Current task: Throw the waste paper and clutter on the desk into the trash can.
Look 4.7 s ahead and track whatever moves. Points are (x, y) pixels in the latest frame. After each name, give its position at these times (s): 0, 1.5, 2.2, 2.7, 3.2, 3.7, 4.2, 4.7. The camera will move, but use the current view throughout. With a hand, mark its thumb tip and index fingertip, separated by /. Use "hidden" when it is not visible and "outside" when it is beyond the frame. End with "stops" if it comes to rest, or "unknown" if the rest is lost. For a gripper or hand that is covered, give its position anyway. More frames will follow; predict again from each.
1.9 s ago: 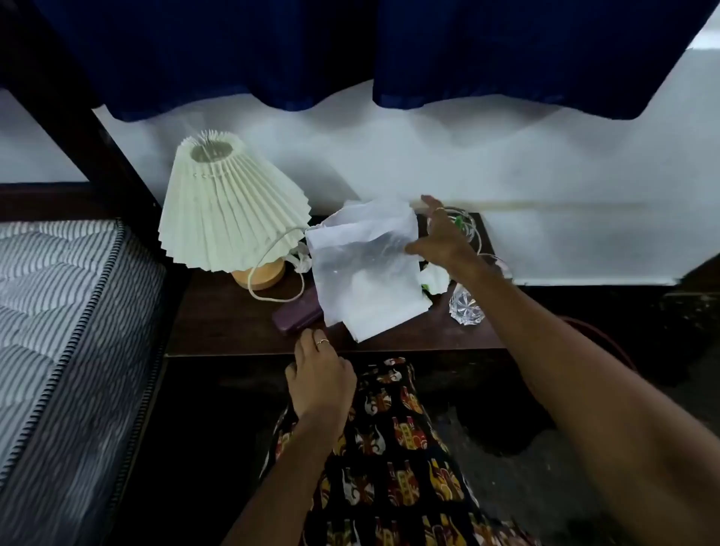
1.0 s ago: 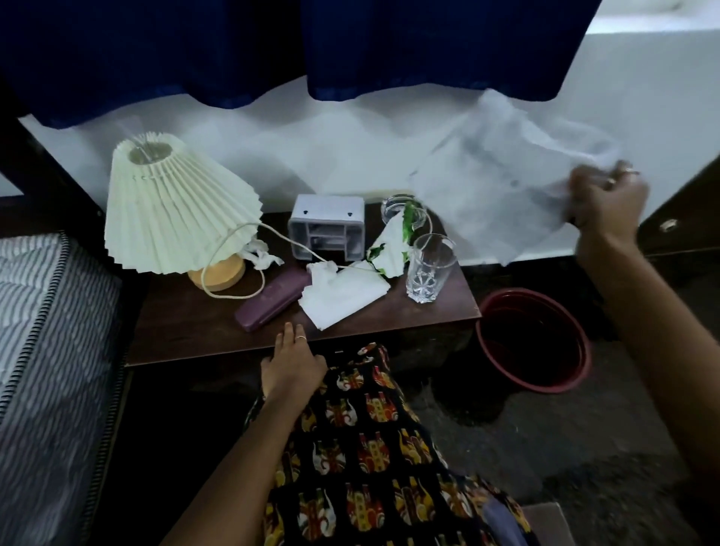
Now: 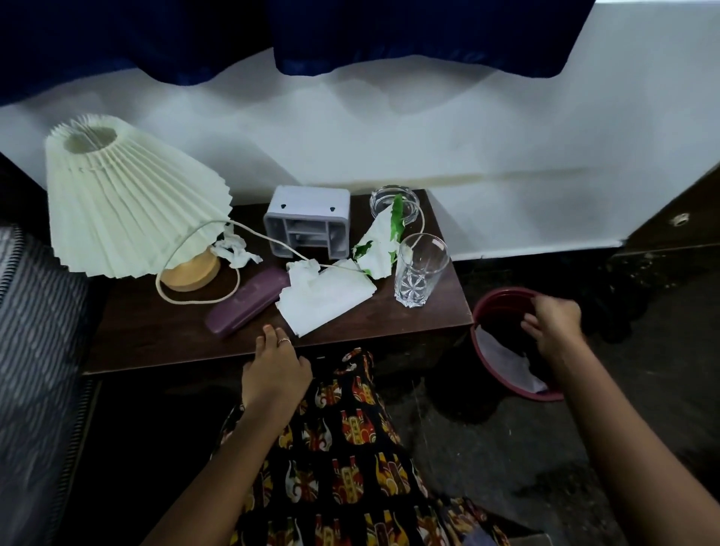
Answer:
green and white wrapper: (381, 241) (444, 156) (530, 346) (502, 356) stops
small crumpled white tissue: hidden (403, 235) (403, 235) (403, 235) (403, 235) (395, 226) (523, 226) (522, 349)
right hand: (535, 302)/(538, 299) (461, 158)/(466, 132) (542, 344)/(537, 350) (498, 257)/(492, 261) (387, 219)/(398, 220) (385, 224)/(393, 223) (524, 229)/(523, 225) (532, 345)/(530, 349)

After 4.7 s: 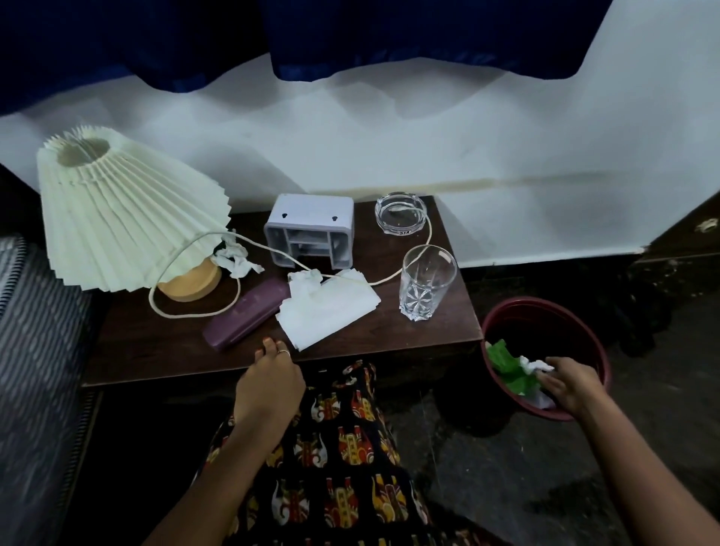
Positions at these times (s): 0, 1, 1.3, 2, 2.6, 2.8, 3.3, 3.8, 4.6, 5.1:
larger crumpled white tissue: (305, 283) (301, 285) (301, 278) (556, 272) (545, 347) (511, 369) hidden hidden hidden hidden
crumpled white tissue: (242, 267) (242, 267) (242, 267) (242, 267) (242, 267) (242, 267) (242, 267) (293, 294) (400, 351) (541, 378)
left hand: (290, 359)/(279, 339) (283, 361)/(275, 337) (286, 361)/(276, 336) (284, 363)/(279, 336) (289, 360)/(281, 339) (288, 359)/(280, 337) (274, 357)/(269, 339) (273, 354)/(273, 344) (275, 366)/(269, 344) (274, 363)/(270, 342)
right hand: (547, 362)/(545, 365) (317, 290)/(288, 267) (305, 273)/(305, 270) (570, 262)/(547, 270) (547, 362)/(554, 360) (556, 347)/(553, 352) (351, 257)/(339, 260) (236, 284)/(225, 269) (404, 368)/(402, 355) (535, 381)/(535, 380)

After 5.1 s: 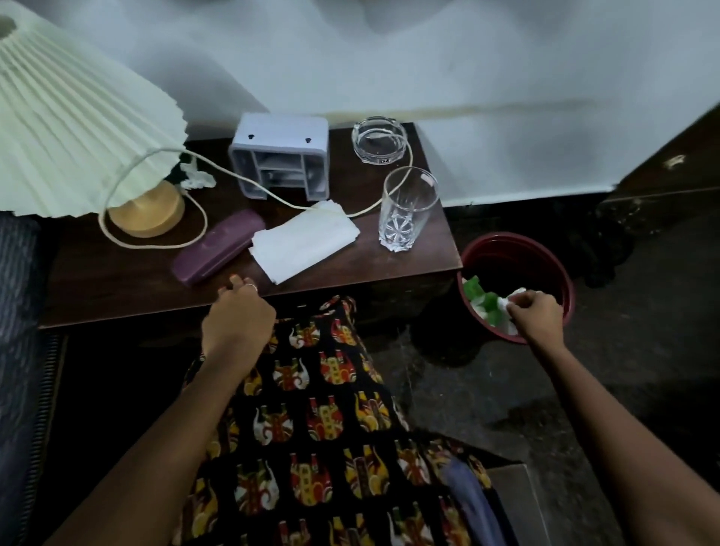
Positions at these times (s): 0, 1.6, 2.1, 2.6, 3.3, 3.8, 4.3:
crumpled white tissue: (197, 177) hidden (200, 197) (436, 168) (501, 301) hidden hidden
left hand: (249, 297)/(244, 277) (246, 303)/(245, 271) (246, 302)/(246, 273) (264, 297)/(255, 281) (282, 292)/(269, 293) (275, 298)/(262, 280) (210, 300)/(213, 298)
right hand: (507, 307)/(507, 307) (197, 188)/(195, 179) (215, 199)/(209, 201) (425, 163)/(420, 150) (515, 299)/(507, 303) (544, 215)/(559, 197) (165, 267)/(170, 230)

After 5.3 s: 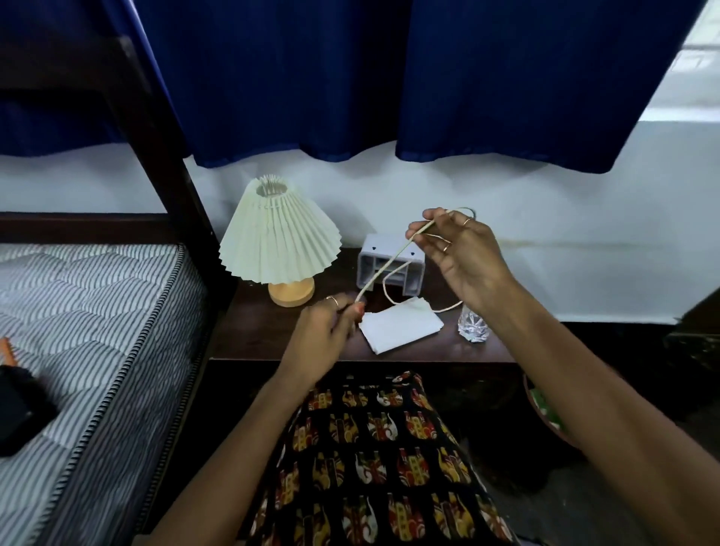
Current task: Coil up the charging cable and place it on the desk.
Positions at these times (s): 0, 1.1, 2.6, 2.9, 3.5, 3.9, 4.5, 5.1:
white charging cable: (396, 257) (385, 196) outside outside (313, 5) (351, 174) (412, 245) (433, 264)
left hand: (359, 300)/(358, 318) (445, 101)/(445, 53) outside outside outside (343, 28)/(389, 3) (427, 235)/(456, 275) (434, 218)/(486, 270)
right hand: (437, 210)/(426, 216) (407, 257)/(380, 245) outside outside (421, 80)/(400, 115) (386, 324)/(363, 303) (442, 255)/(450, 248) (486, 244)/(455, 253)

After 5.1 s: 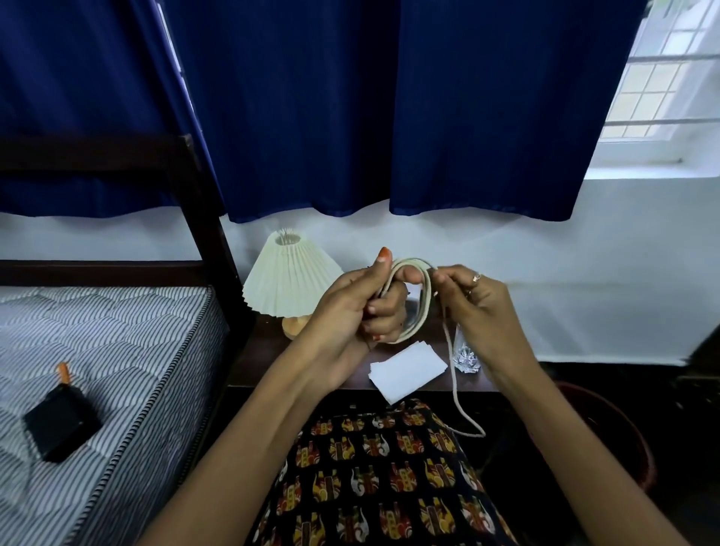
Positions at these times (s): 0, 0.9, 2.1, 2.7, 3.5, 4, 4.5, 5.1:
white charging cable: (413, 295) (391, 298) (402, 288) (395, 306) (421, 356) (428, 343) (426, 325) (424, 345)
left hand: (390, 254)/(423, 286) (400, 255)/(415, 245) (374, 243)/(403, 269) (407, 291)/(422, 296) (395, 283)/(439, 355) (406, 277)/(416, 333) (398, 270)/(407, 315) (425, 302)/(411, 332)
right hand: (433, 272)/(416, 280) (419, 340)/(414, 337) (421, 312)/(403, 328) (389, 363)/(396, 357) (414, 307)/(400, 314) (435, 291)/(413, 297) (461, 281)/(436, 274) (428, 332)/(424, 293)

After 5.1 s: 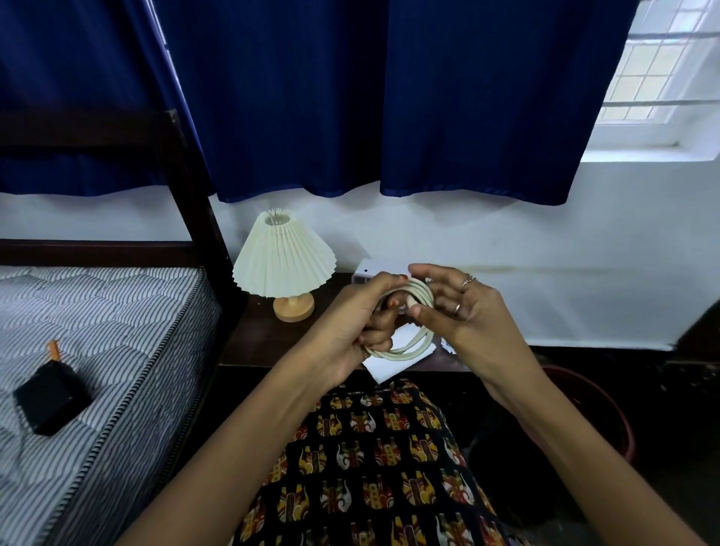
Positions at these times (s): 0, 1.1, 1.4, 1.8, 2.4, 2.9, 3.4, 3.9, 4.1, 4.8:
white charging cable: (403, 320) (393, 339) (392, 332) (365, 343) (300, 371) (258, 351) (269, 344) stops
left hand: (405, 278)/(390, 306) (395, 285)/(399, 316) (400, 283)/(398, 311) (371, 299)/(360, 318) (291, 358)/(300, 343) (240, 348)/(248, 339) (251, 342)/(262, 330) (257, 327)/(256, 317) (278, 314)/(268, 308) (290, 299)/(282, 309)
right hand: (408, 307)/(404, 268) (396, 308)/(404, 303) (414, 284)/(413, 294) (395, 311)/(394, 312) (327, 345)/(320, 342) (279, 335)/(275, 333) (288, 335)/(279, 336) (289, 327)/(293, 325) (300, 317)/(304, 312) (303, 306)/(295, 304)

